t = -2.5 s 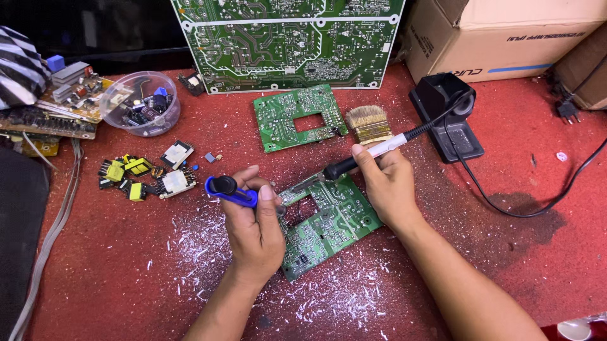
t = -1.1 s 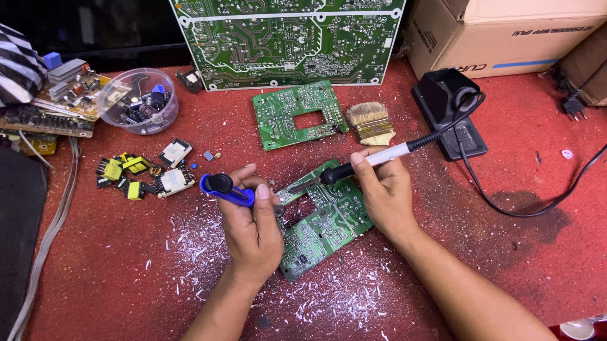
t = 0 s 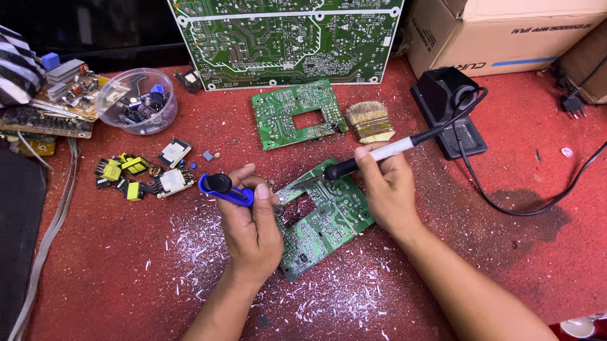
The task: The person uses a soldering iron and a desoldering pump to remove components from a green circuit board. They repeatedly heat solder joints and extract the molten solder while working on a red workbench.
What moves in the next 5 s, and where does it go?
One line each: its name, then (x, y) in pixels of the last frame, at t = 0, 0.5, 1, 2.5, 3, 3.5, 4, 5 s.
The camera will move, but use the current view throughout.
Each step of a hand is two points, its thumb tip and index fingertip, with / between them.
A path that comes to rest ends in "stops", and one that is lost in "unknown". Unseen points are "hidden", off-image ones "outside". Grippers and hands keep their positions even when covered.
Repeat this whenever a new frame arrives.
white and black soldering iron: (377, 155) (383, 153) (374, 157) (367, 163) (371, 161) (374, 162) (363, 167) (367, 167)
blue desoldering pump: (243, 197) (244, 197) (243, 197) (236, 195) (237, 194) (238, 194) (235, 194) (206, 185)
left hand: (259, 191)/(252, 169) (260, 191)/(252, 170) (259, 191)/(252, 169) (253, 187)/(244, 165) (253, 186)/(245, 165) (255, 186)/(246, 166) (252, 186)/(242, 164) (216, 174)/(206, 155)
right hand: (361, 153)/(359, 151) (371, 148)/(367, 149) (360, 154)/(360, 153) (347, 164)/(348, 161) (351, 163)/(352, 159) (354, 162)/(354, 159) (338, 168)/(341, 163) (343, 170)/(345, 167)

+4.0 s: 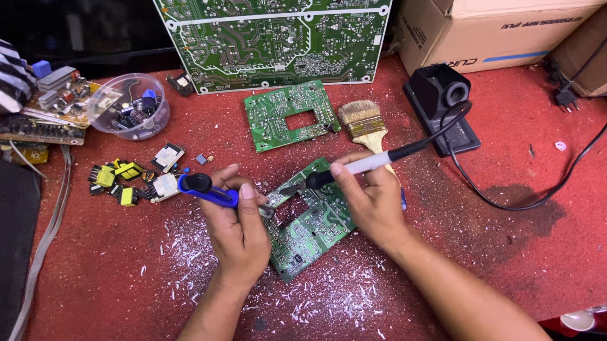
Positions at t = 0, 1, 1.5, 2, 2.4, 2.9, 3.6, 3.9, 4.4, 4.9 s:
white and black soldering iron: (356, 167) (359, 167) (357, 166) (367, 162) (371, 158) (359, 169) (362, 165) (388, 150) (409, 137) (411, 138)
blue desoldering pump: (227, 198) (197, 189) (200, 190) (201, 190) (200, 194) (226, 195) (232, 200) stops
left hand: (243, 189)/(234, 167) (207, 178)/(197, 160) (212, 179)/(202, 161) (214, 180)/(203, 161) (215, 185)/(205, 166) (241, 187)/(236, 167) (249, 192)/(241, 170) stops
right hand: (331, 168)/(334, 164) (336, 170)/(338, 167) (333, 169)/(334, 164) (348, 162)/(349, 159) (351, 156)/(352, 157) (339, 171)/(338, 171) (342, 166)/(342, 165) (369, 148)/(373, 147) (390, 132)/(393, 134) (392, 132)/(397, 134)

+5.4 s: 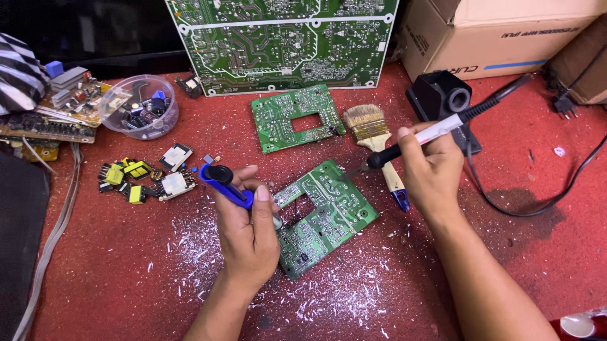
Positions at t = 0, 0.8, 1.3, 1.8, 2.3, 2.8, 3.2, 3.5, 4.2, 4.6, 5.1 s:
white and black soldering iron: (421, 137) (419, 138) (437, 131) (370, 165) (372, 163) (364, 153) (365, 152) (361, 161) (359, 167) (358, 168) (369, 162)
blue desoldering pump: (245, 199) (246, 200) (243, 204) (259, 203) (258, 204) (235, 197) (237, 195) (238, 195) (240, 195) stops
left hand: (259, 193)/(252, 170) (261, 192)/(253, 170) (262, 198)/(256, 178) (276, 200)/(273, 179) (272, 197)/(270, 178) (250, 189)/(243, 168) (252, 187)/(247, 168) stops
right hand: (403, 131)/(406, 135) (400, 134)/(403, 137) (422, 121)/(423, 129) (350, 166)/(351, 161) (352, 162)/(355, 161) (349, 150)/(350, 151) (346, 154)/(346, 150) (338, 161)/(340, 156) (339, 167)/(341, 165) (335, 169)/(337, 166) (349, 163)/(350, 160)

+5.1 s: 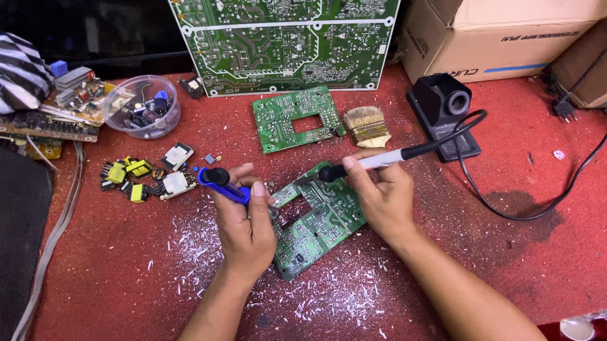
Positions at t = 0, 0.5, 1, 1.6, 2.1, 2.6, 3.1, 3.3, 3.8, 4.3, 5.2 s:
white and black soldering iron: (367, 163) (367, 162) (363, 163) (365, 162) (363, 161) (365, 161) (360, 163) (364, 161) (355, 167) (356, 163) (369, 154)
right hand: (347, 163)/(349, 160) (348, 161)/(349, 159) (345, 161)/(347, 159) (346, 163)/(348, 162) (345, 161)/(347, 159) (348, 161)/(349, 162) (340, 162)/(342, 161) (344, 161)/(346, 161) (334, 166)/(338, 163) (337, 161)/(340, 161) (349, 153)/(352, 154)

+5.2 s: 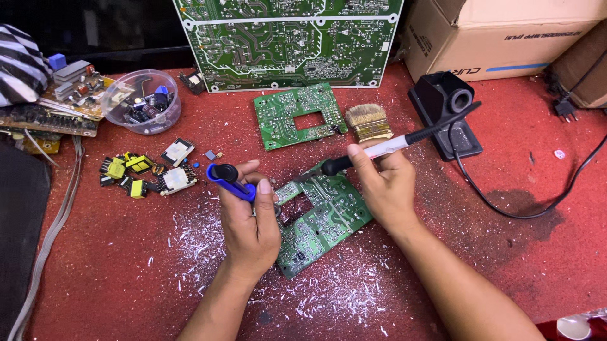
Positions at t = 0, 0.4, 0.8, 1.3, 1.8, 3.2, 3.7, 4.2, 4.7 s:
white and black soldering iron: (372, 152) (374, 151) (371, 154) (364, 159) (364, 159) (362, 160) (355, 163) (353, 164) (341, 163)
blue desoldering pump: (248, 192) (248, 192) (248, 193) (247, 192) (248, 193) (219, 183) stops
left hand: (260, 185)/(254, 165) (260, 185)/(254, 165) (259, 185)/(254, 164) (259, 184)/(253, 164) (259, 185)/(253, 165) (232, 174)/(224, 155) stops
right hand: (352, 150)/(355, 151) (357, 150)/(359, 151) (353, 152)/(354, 153) (342, 158)/(345, 157) (340, 158)/(342, 157) (342, 159)/(344, 156) (335, 164)/(338, 160) (334, 164)/(336, 162) (316, 168)/(321, 163)

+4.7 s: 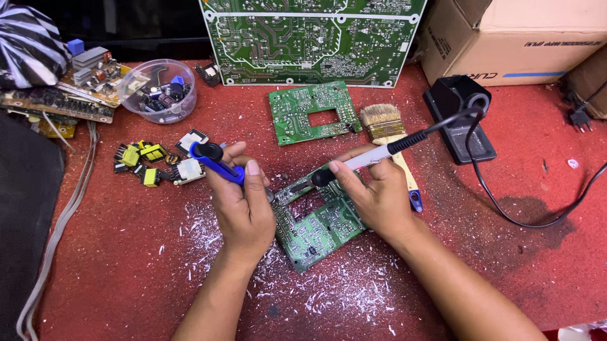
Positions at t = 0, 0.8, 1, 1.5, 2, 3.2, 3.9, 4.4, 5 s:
white and black soldering iron: (358, 162) (311, 146) (316, 147) (343, 153) (361, 159) (390, 148) (373, 157) (366, 161) (356, 166)
blue desoldering pump: (236, 174) (221, 171) (212, 170) (213, 171) (222, 170) (157, 186) (195, 177) (216, 171) (224, 169)
left hand: (249, 167)/(242, 147) (232, 161)/(224, 144) (220, 160)/(213, 144) (220, 159)/(212, 145) (229, 160)/(220, 144) (89, 167)/(169, 189) (161, 161)/(175, 144) (189, 159)/(208, 144) (203, 158)/(218, 141)
right hand: (332, 165)/(337, 161) (295, 162)/(298, 149) (292, 164)/(295, 154) (315, 165)/(319, 156) (336, 166)/(339, 156) (368, 146)/(370, 143) (352, 158)/(357, 151) (342, 161)/(347, 155) (330, 170)/(340, 167)

